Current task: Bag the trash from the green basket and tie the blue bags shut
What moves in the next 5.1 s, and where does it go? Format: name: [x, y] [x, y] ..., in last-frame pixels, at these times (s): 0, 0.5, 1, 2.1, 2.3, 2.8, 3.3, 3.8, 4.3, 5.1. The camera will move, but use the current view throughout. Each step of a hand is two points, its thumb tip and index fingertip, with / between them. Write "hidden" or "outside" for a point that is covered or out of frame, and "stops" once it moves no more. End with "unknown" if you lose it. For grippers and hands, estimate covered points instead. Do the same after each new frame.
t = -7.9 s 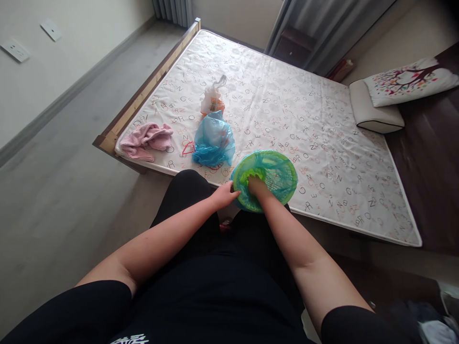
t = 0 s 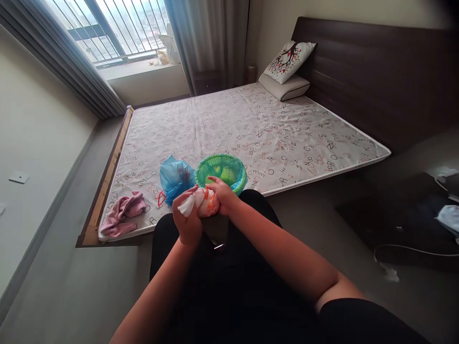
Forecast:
green plastic basket: [222, 175] [222, 175] [222, 175] [223, 182] [224, 181] [226, 182] [226, 183] [223, 189] stops
blue drawstring trash bag: [223, 174] [223, 174] [223, 174] [225, 183] [225, 183] [227, 184] [228, 185] [224, 190] stops
white and orange plastic bag: [202, 203] [192, 207] [189, 199] [193, 193] stops
left hand: [194, 200]/[188, 194] [182, 195]/[178, 195] [192, 194]/[200, 190] [199, 200]/[204, 196] [201, 200]/[205, 196] [203, 203]/[205, 202] [197, 202]/[199, 200] [195, 200]/[195, 198] [197, 202]/[196, 203] unknown

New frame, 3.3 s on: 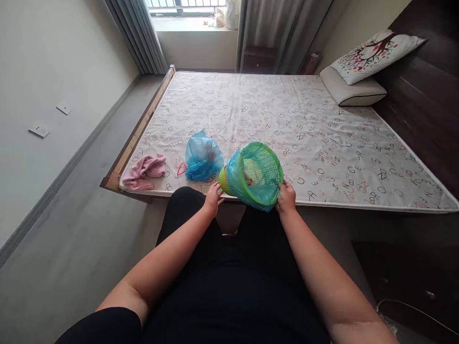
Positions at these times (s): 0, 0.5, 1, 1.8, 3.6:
green plastic basket: [253, 176] [250, 180] [250, 181] [250, 181] [223, 176]
blue drawstring trash bag: [253, 178] [250, 182] [249, 183] [248, 182] [223, 177]

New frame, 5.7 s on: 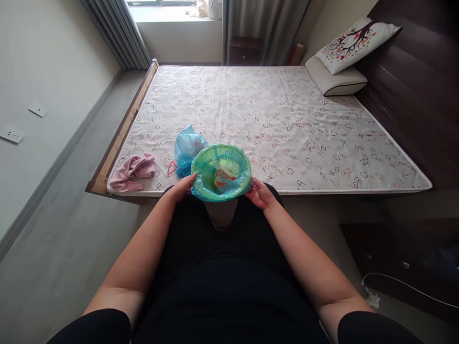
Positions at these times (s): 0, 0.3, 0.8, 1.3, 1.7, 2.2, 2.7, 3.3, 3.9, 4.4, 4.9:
green plastic basket: [221, 174] [220, 174] [222, 176] [213, 185] [218, 179] [216, 178] [215, 184] [221, 197] stops
blue drawstring trash bag: [221, 175] [220, 175] [221, 177] [213, 185] [218, 180] [216, 179] [214, 185] [220, 188] [223, 188] [227, 190] [223, 184]
left hand: [199, 172]/[200, 180] [198, 180]/[199, 176] [202, 188]/[200, 177] [191, 198]/[188, 186] [194, 183]/[187, 174] [190, 184]/[186, 174] [186, 190]/[187, 175] [191, 174]/[186, 169] [185, 180]/[185, 181] [195, 175]/[196, 179] [180, 151]/[183, 155]
right hand: [248, 176]/[246, 177] [247, 178]/[245, 177] [246, 180]/[251, 178] [235, 191]/[243, 191] [243, 196]/[252, 189] [247, 190]/[253, 187] [245, 190]/[250, 186] [251, 186]/[254, 183] [259, 179]/[256, 177] [252, 190]/[253, 189] [276, 160]/[272, 159]

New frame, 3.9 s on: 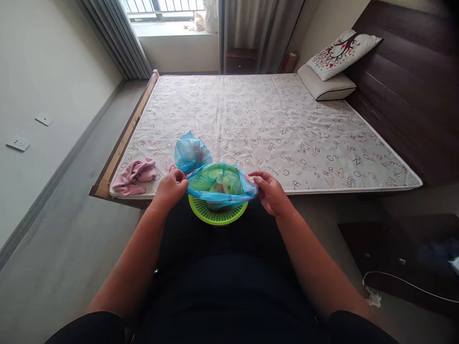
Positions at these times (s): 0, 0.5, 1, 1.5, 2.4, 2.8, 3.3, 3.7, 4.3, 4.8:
blue drawstring trash bag: [220, 187] [224, 190] [219, 183] [220, 187] [227, 197] [225, 200] [223, 198] [226, 197] [223, 196] [222, 197]
left hand: [185, 181]/[184, 181] [194, 176]/[195, 180] [180, 154]/[182, 157] [188, 160]/[180, 138] [232, 206]/[231, 202] [236, 209]/[234, 202] [233, 191]/[229, 198] [223, 182]/[219, 185] [224, 185]/[219, 187] [229, 192]/[226, 193]
right hand: [252, 177]/[250, 176] [247, 189]/[248, 188] [267, 160]/[264, 160] [265, 160]/[258, 160] [239, 171]/[241, 173] [221, 188]/[216, 188] [229, 184]/[229, 174] [231, 181]/[237, 180] [220, 196]/[226, 191] [223, 196]/[226, 192]

